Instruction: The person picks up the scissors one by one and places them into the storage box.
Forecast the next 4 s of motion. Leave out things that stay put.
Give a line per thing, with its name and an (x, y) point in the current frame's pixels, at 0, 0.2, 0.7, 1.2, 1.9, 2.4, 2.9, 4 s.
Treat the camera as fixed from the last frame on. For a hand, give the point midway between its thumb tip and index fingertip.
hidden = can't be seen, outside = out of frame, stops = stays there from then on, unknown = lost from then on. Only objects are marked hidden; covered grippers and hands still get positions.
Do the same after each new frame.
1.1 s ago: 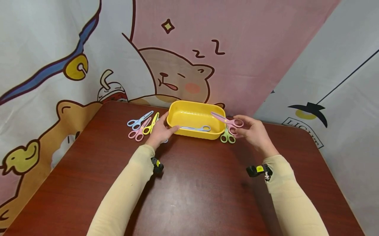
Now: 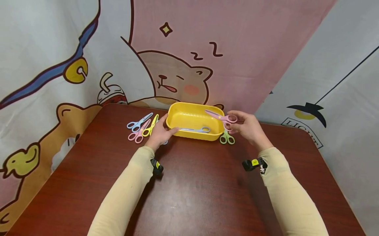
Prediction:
pink scissors: (221, 118) (220, 117) (217, 115) (214, 113) (208, 113) (204, 113) (200, 114) (194, 117)
right hand: (231, 120) (231, 119) (228, 117) (224, 115) (218, 113) (213, 113) (210, 114) (205, 116)

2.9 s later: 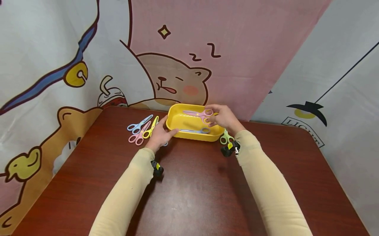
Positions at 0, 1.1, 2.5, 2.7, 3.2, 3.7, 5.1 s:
pink scissors: (199, 115) (194, 118) (190, 124) stops
right hand: (209, 114) (204, 117) (200, 121) (200, 122) (200, 121) (203, 121) (211, 119)

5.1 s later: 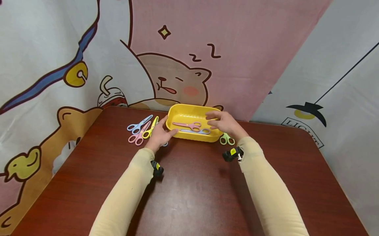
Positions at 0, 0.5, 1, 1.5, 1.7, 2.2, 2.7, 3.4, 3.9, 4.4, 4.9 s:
right hand: (210, 119) (216, 120) (224, 118) (230, 119) (233, 120) (235, 128) (235, 132) (231, 136) stops

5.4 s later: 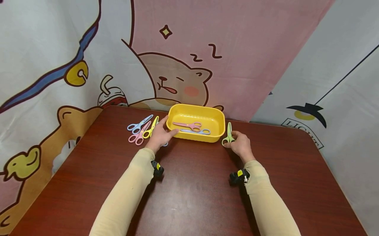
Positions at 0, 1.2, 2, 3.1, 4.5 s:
green scissors: (229, 135) (230, 134) (236, 132) (240, 128) (236, 123)
right hand: (233, 138) (237, 137) (243, 136) (250, 132) (245, 126)

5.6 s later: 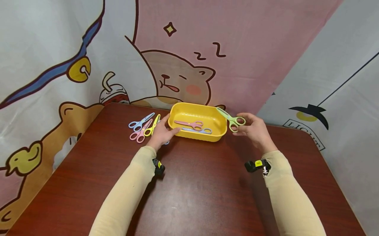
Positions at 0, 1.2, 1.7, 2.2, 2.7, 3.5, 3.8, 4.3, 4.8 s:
green scissors: (230, 119) (222, 115) (217, 115) (214, 114) (211, 115) (208, 116) (207, 116) (206, 118) (205, 119)
right hand: (240, 122) (232, 118) (228, 116) (225, 114) (222, 114) (219, 115) (218, 115) (217, 117) (216, 118)

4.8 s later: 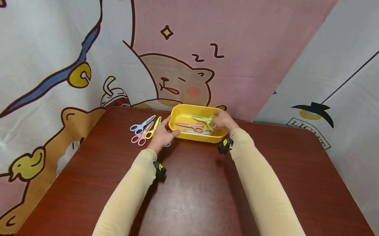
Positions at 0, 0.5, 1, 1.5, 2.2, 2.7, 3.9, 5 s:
right hand: (217, 119) (216, 118) (217, 118) (221, 119) (228, 120) (229, 124) (226, 127) (225, 128)

